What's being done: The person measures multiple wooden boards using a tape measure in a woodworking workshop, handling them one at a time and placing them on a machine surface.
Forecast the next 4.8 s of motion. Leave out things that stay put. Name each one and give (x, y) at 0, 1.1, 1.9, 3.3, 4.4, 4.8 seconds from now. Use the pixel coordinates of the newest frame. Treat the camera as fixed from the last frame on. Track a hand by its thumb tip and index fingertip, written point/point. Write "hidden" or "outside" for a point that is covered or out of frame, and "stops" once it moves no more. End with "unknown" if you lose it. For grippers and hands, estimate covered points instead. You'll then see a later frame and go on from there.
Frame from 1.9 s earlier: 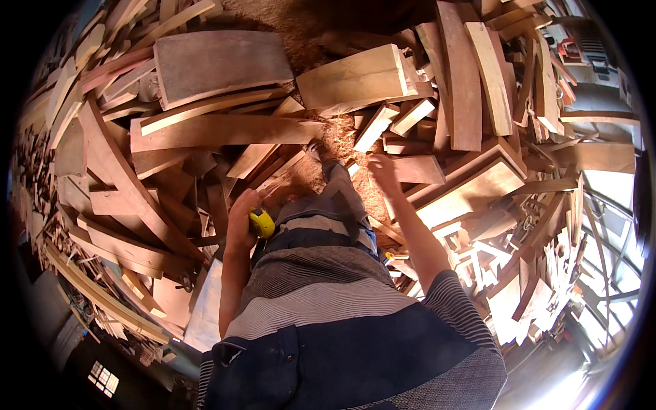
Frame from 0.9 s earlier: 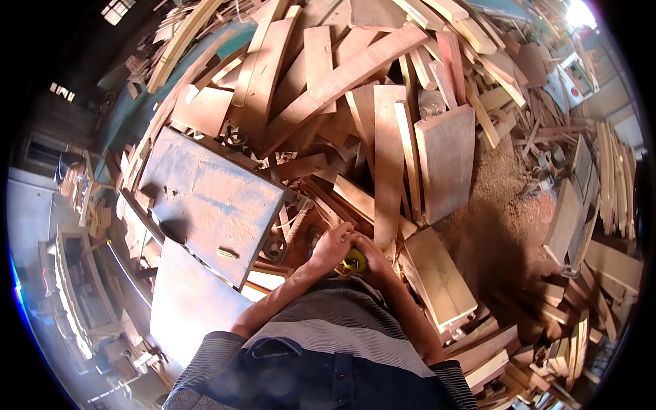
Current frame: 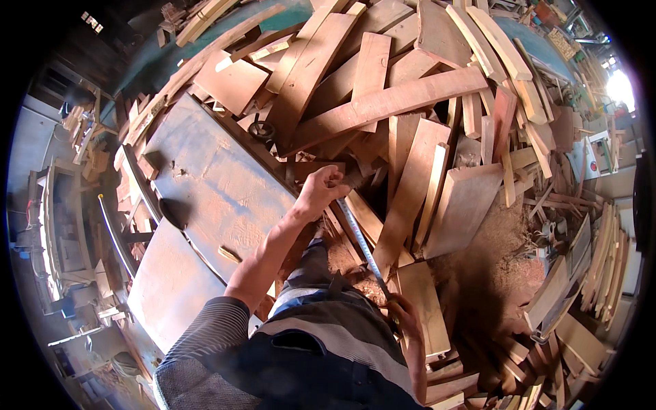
yellow tape measure: (395, 307) hidden hidden (405, 265) (427, 310) (411, 302)
wide rough reddish-brown wooden board: (310, 76) (310, 76) (310, 76) (355, 80) (331, 206) (312, 214)
left hand: (349, 190)/(344, 176) (323, 152)/(327, 124) (329, 145)/(327, 121) (329, 96)/(340, 73) (317, 200)/(345, 206) (309, 215)/(323, 211)
right hand: (390, 304)/(386, 298) (381, 320)/(376, 321) (373, 306)/(373, 308) (418, 255)/(409, 257) (438, 298)/(427, 300) (416, 288)/(409, 292)

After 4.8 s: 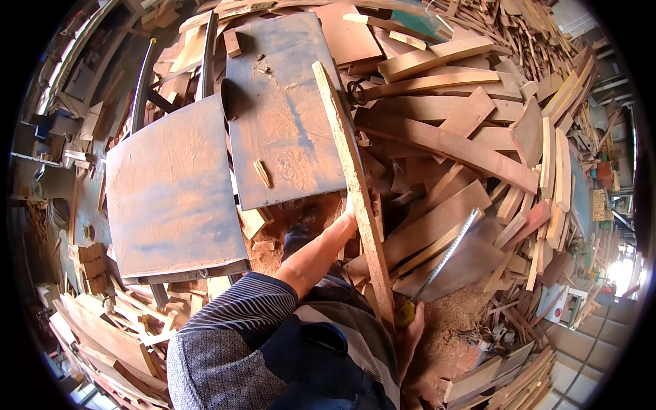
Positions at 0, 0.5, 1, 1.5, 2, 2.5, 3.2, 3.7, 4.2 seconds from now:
yellow tape measure: (406, 313) (402, 287) (385, 281) (388, 294) (384, 304) (386, 301) (372, 311) (382, 311) (374, 308)
wide rough reddish-brown wooden board: (359, 190) (346, 180) (335, 178) stops
left hand: (358, 188)/(373, 193) (332, 190)/(363, 197) (310, 195)/(343, 203) (321, 220)/(337, 230) (337, 255)/(341, 248) (329, 267)/(324, 263) (342, 153)/(342, 162) (332, 133)/(326, 143) (336, 136)/(328, 144)
right hand: (419, 303)/(408, 303) (418, 274)/(409, 273) (398, 268)/(391, 268) (403, 282)/(394, 280) (403, 296)/(394, 293) (399, 290)/(392, 288) (372, 309)/(368, 303) (377, 312)/(385, 306) (368, 304)/(376, 300)

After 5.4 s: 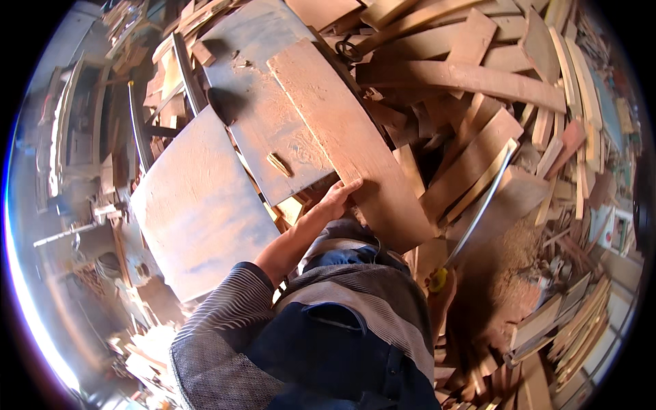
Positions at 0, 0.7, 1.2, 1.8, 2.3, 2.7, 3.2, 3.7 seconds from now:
yellow tape measure: (438, 280) hidden hidden (436, 275) (433, 282) (435, 309) (435, 344) (433, 378)
wide rough reddish-brown wooden board: (351, 143) (360, 140) (371, 132) (378, 122) (381, 126) (400, 150) (457, 270) (437, 290)
left hand: (358, 181)/(362, 178) (386, 171)/(385, 165) (401, 169)/(395, 165) (367, 154)/(374, 158) (352, 134)/(376, 138) (373, 134)/(404, 150) (448, 216)/(452, 238) (428, 240)/(421, 265)
right hand: (453, 270)/(446, 263) (437, 274)/(448, 263) (429, 252)/(446, 234) (440, 253)/(444, 249) (436, 258)/(439, 250) (432, 283)/(441, 276) (432, 355)/(448, 355) (413, 363)/(423, 365)

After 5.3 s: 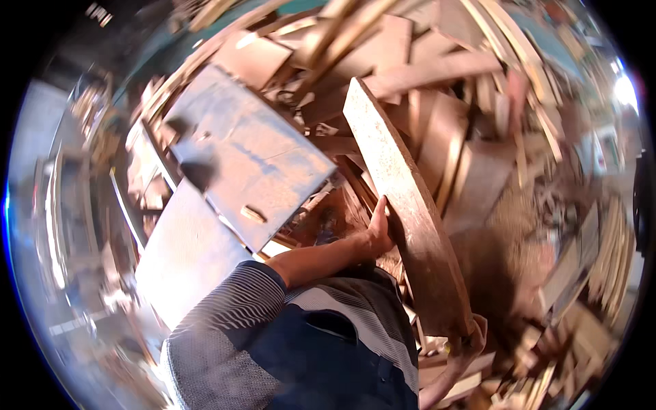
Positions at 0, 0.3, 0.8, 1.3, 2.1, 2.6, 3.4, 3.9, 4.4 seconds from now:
yellow tape measure: hidden hidden hidden hidden hidden (389, 220) (393, 225) (398, 227) (389, 249)
wide rough reddish-brown wooden board: (410, 205) (356, 172) (286, 150) (289, 158) (283, 160) (284, 164) (288, 159) (290, 165) (285, 171)
left hand: (380, 193)/(410, 204) (322, 170)/(356, 163) (287, 185)/(318, 180) (326, 195)/(329, 195) (321, 203)/(328, 197) (318, 209)/(327, 203) (323, 210)/(333, 203) (330, 233)/(323, 230) (379, 236)/(385, 233)
right hand: (452, 323)/(465, 314) (433, 279)/(446, 264) (361, 220)/(353, 205) (396, 242)/(399, 229) (401, 249)/(402, 250) (382, 197)/(378, 200) (381, 206)/(383, 206) (390, 207)/(394, 200) (378, 223)/(377, 208)

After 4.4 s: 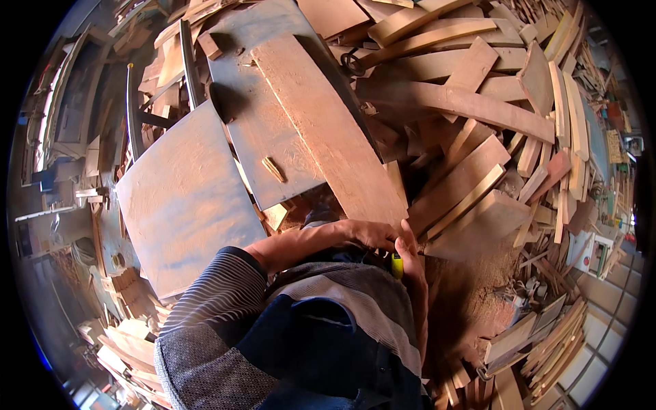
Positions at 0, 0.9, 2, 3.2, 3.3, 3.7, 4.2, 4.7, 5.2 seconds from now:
yellow tape measure: (397, 265) (418, 338) (397, 253) stops
left hand: (396, 251)/(400, 249) (332, 103)/(327, 100) (336, 139)/(326, 124) (336, 138)/(324, 123) (336, 138)/(324, 123) (336, 138)/(325, 120) (335, 139)/(327, 121) (340, 141)/(324, 123) (339, 141)/(324, 128)
right hand: (400, 238)/(403, 222) (415, 319)/(415, 319) (400, 235)/(402, 238) stops

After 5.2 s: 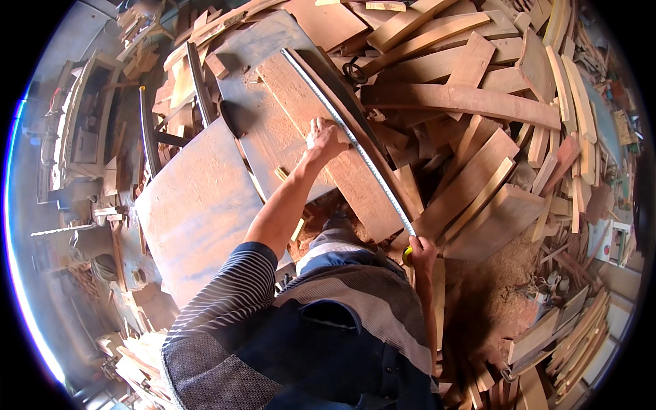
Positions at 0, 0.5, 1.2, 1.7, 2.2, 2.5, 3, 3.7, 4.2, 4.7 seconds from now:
yellow tape measure: (409, 253) (408, 254) (401, 251) (400, 237) (327, 229) (327, 242) (318, 244) (334, 231) (321, 229) (318, 225)
wide rough reddish-brown wooden board: (338, 143) (338, 143) (338, 143) (338, 143) (340, 146) (344, 149) (364, 136) (360, 133) (360, 141) (360, 142)
left hand: (348, 147)/(333, 136) (346, 147)/(333, 135) (343, 132)/(347, 134) (396, 162)/(402, 170) (336, 201)/(341, 209) (335, 215)/(340, 226) (316, 215)/(327, 224) (350, 206)/(351, 219) (343, 205)/(343, 219) (339, 203)/(339, 216)
right hand: (413, 236)/(415, 242) (412, 236)/(415, 242) (402, 230)/(398, 230) (406, 211)/(397, 214) (411, 217)/(421, 215) (407, 212)/(409, 209) (430, 203)/(439, 195) (433, 200)/(439, 197) (427, 205)/(432, 202) (425, 208)/(432, 204)

